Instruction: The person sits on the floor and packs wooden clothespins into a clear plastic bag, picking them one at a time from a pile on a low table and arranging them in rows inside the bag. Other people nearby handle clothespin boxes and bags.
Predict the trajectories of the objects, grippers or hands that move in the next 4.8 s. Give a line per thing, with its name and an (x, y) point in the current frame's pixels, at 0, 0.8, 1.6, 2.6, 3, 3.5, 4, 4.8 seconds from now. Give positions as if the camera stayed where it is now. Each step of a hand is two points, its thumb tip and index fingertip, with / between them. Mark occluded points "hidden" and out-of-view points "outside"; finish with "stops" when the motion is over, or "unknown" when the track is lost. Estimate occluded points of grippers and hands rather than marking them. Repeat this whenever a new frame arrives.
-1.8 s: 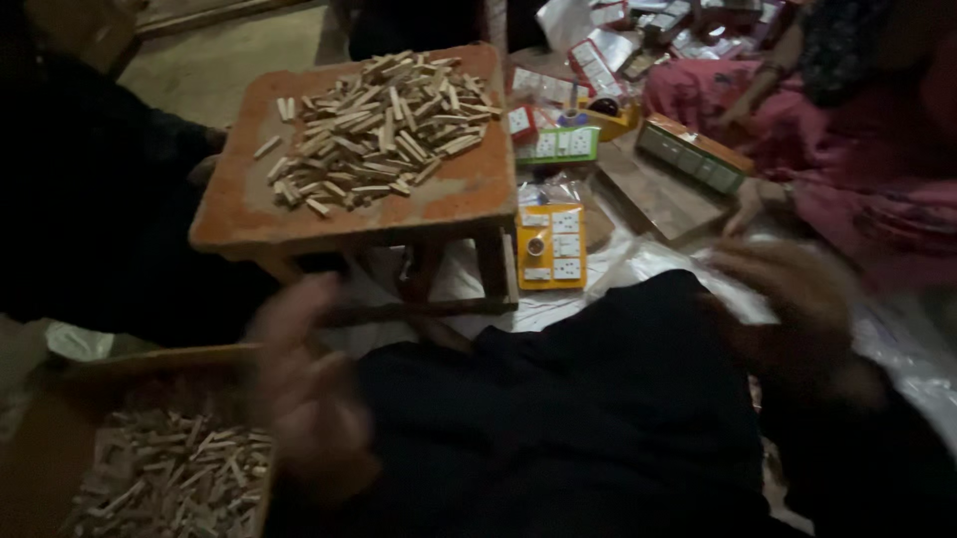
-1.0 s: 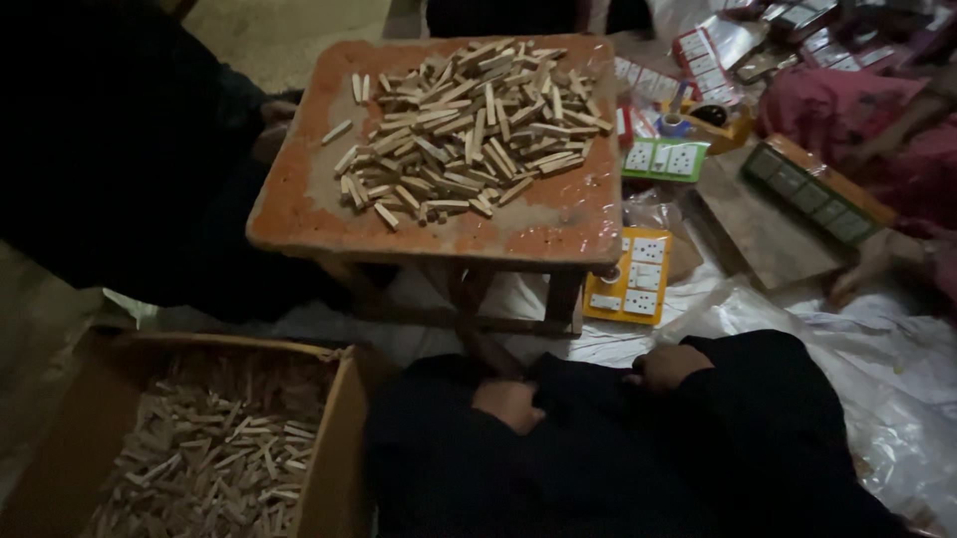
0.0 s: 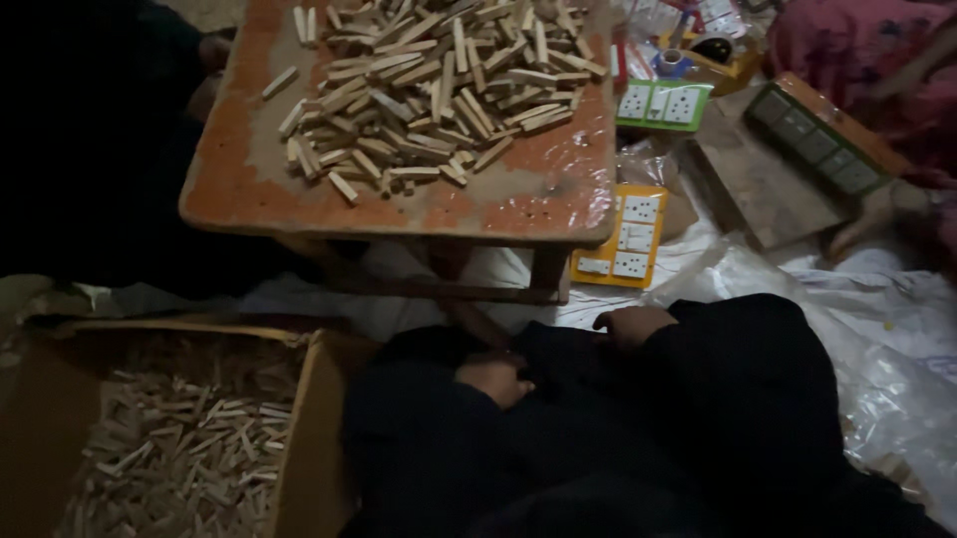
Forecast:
large clear plastic packet of bags: (725, 278) (725, 278) (725, 278) (722, 274) (724, 277) (718, 272) (703, 256) (725, 257)
right hand: (592, 345)/(591, 324) (585, 343)/(581, 320) (597, 320)/(597, 300) (756, 265)/(762, 271) (764, 274)/(770, 272) (789, 250)/(782, 231) (725, 224)/(707, 215) (773, 256)/(780, 235)

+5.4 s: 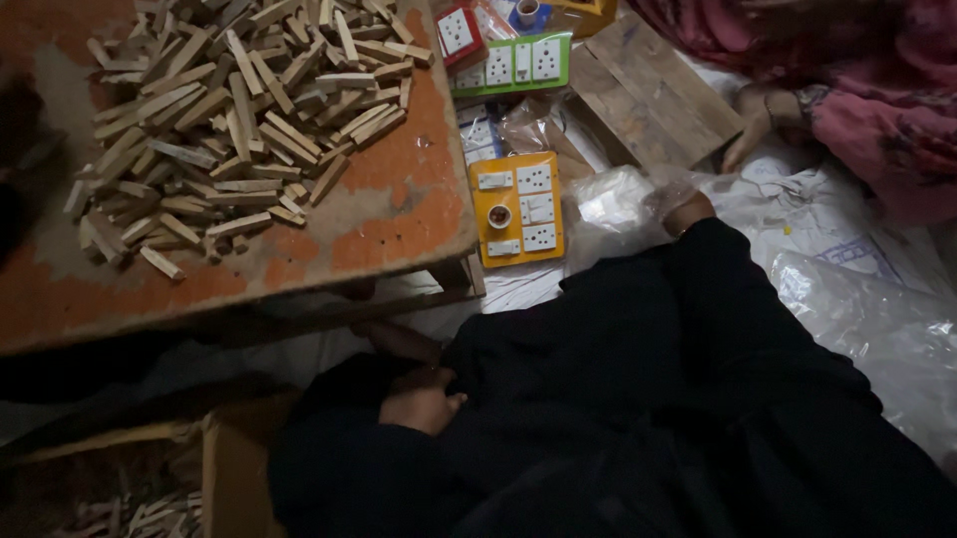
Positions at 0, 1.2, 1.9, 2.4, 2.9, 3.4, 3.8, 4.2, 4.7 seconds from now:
large clear plastic packet of bags: (628, 205) (615, 207) (616, 207) (620, 206) (619, 207) (622, 212) (639, 212) (640, 208) (648, 210)
right hand: (639, 187)/(631, 189) (629, 192)/(631, 192) (621, 197)/(632, 193) (617, 198)/(631, 192) (616, 205)/(634, 196) (624, 201)/(645, 198) (653, 196)/(660, 193) (666, 184)/(672, 180) (709, 164)/(713, 152)

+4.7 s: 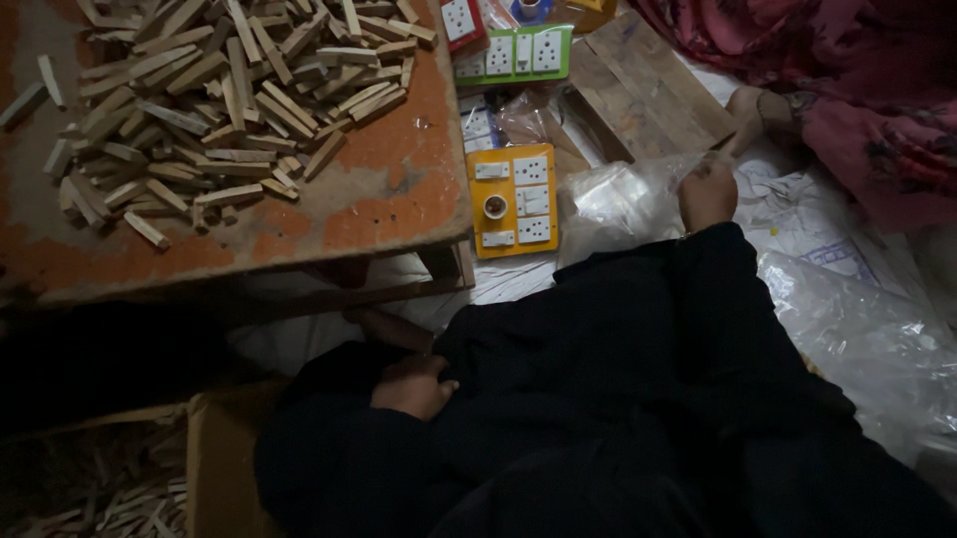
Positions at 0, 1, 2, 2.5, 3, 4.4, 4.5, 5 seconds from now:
small clear plastic bag: hidden (484, 341) (488, 359) (481, 360) (488, 378) (458, 366) (463, 362) (469, 360)
large clear plastic packet of bags: (631, 202) (639, 214) (639, 214) (639, 214) (639, 214) (653, 200) (653, 202) (647, 206)
left hand: (455, 384)/(441, 368) (446, 326)/(439, 315) (476, 347)/(470, 346) (469, 341)/(466, 338) (479, 352)/(482, 351) (437, 338)/(435, 328) (438, 336)/(434, 330) (438, 344)/(434, 332)
right hand: (692, 159)/(696, 148) (513, 319)/(501, 315) (501, 337)/(508, 336) (491, 366)/(481, 357) (505, 374)/(481, 339) (738, 155)/(748, 182) (694, 172)/(710, 197) (653, 183)/(642, 203)

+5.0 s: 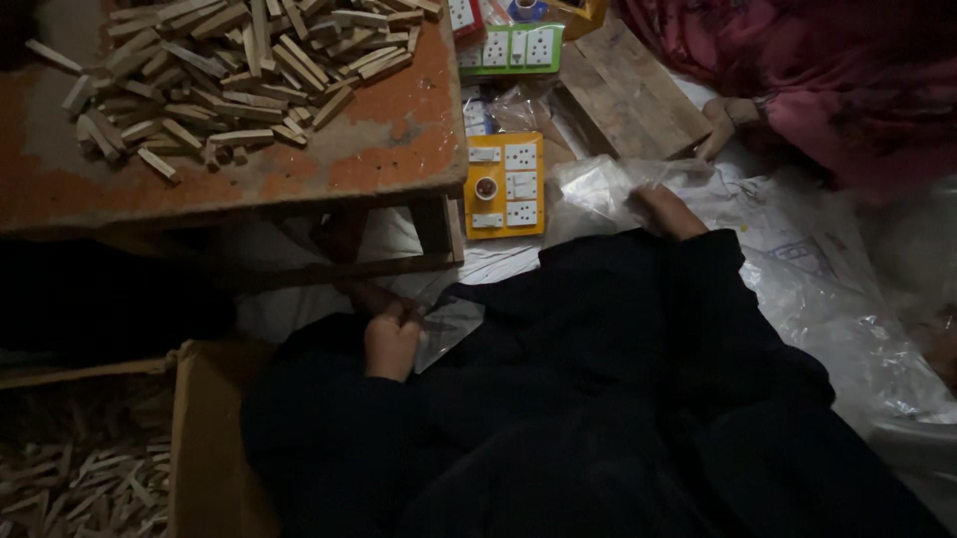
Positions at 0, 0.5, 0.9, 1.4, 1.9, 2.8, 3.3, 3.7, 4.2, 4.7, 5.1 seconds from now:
small clear plastic bag: (446, 330) (448, 330) (449, 331) (453, 331) (461, 314) (473, 331) (481, 344) (484, 348) (480, 328) (481, 339) (490, 333)
left hand: (417, 312)/(414, 302) (419, 316)/(422, 305) (424, 311)/(425, 308) (425, 304)/(426, 296) (432, 297)/(433, 293) (449, 313)/(445, 319) (452, 316)/(453, 326) (466, 322)/(458, 320) (445, 313)/(442, 322) (467, 330)/(466, 331) (464, 325)/(462, 334)
right hand: (620, 168)/(611, 188) (619, 168)/(603, 185) (617, 184)/(648, 173) (625, 162)/(659, 157) (633, 169)/(674, 135) (498, 292)/(492, 293) (492, 310)/(488, 311) (495, 312)/(493, 313) (499, 304)/(496, 308) (490, 326)/(483, 317) (499, 289)/(495, 292)

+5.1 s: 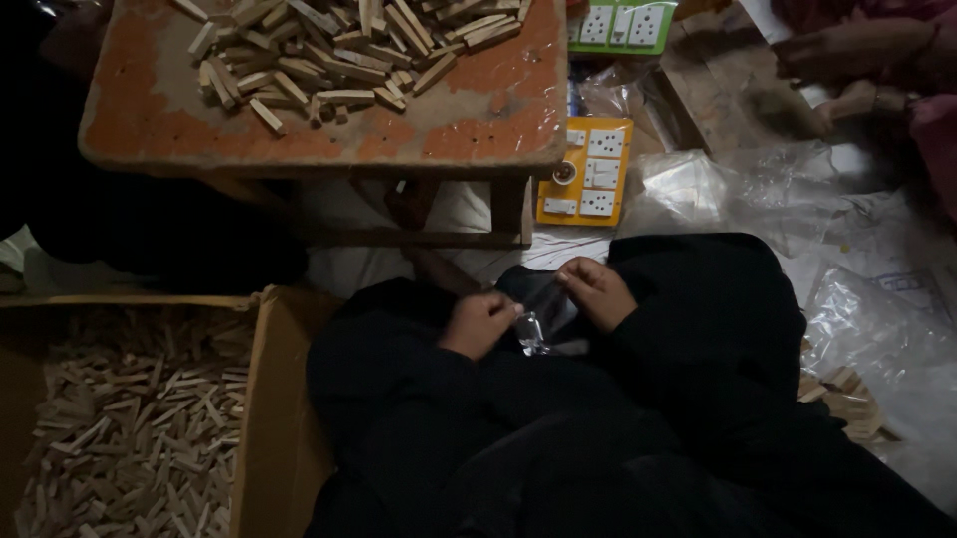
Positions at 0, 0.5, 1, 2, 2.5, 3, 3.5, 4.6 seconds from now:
small clear plastic bag: (544, 318) (545, 349) (554, 348) (567, 337) (578, 350) (596, 343) (597, 345) (533, 288)
left hand: (519, 306)/(515, 315) (530, 321)/(528, 319) (537, 324)/(522, 309) (551, 354)/(549, 346) (555, 368)/(564, 348) (553, 333)/(558, 332) (551, 330)/(560, 329) (512, 293)/(516, 279)
right hand: (559, 275)/(555, 278) (544, 311)/(540, 296) (542, 306)/(536, 315) (543, 292)/(543, 301) (537, 308)/(539, 326) (537, 342)/(531, 347) (526, 361)/(519, 368) (562, 273)/(553, 264)

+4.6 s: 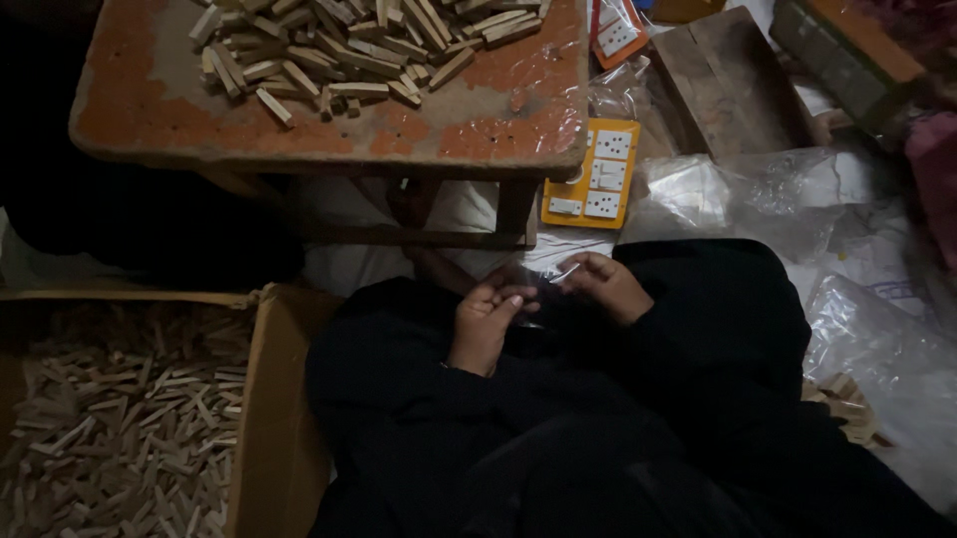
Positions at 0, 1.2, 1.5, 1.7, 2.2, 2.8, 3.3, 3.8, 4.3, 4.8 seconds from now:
small clear plastic bag: (538, 290) (536, 293) (547, 294) (552, 294) (530, 229) (510, 135) (509, 104) (504, 92) (507, 104) (505, 105)
left hand: (517, 295)/(521, 281) (514, 292)/(531, 293) (514, 289)/(534, 283) (517, 292)/(535, 280) (529, 295)/(525, 252) (566, 221)/(559, 128) (564, 227)/(545, 171) (525, 242)/(513, 149) (534, 233)/(538, 169) (521, 214)/(513, 186)
right hand: (568, 275)/(558, 267) (562, 298)/(553, 277) (570, 267)/(567, 266) (587, 253)/(581, 259) (597, 234)/(592, 234) (614, 210)/(617, 171) (508, 184)/(495, 83) (504, 182)/(503, 87) (527, 190)/(510, 98) (504, 161)/(503, 78)

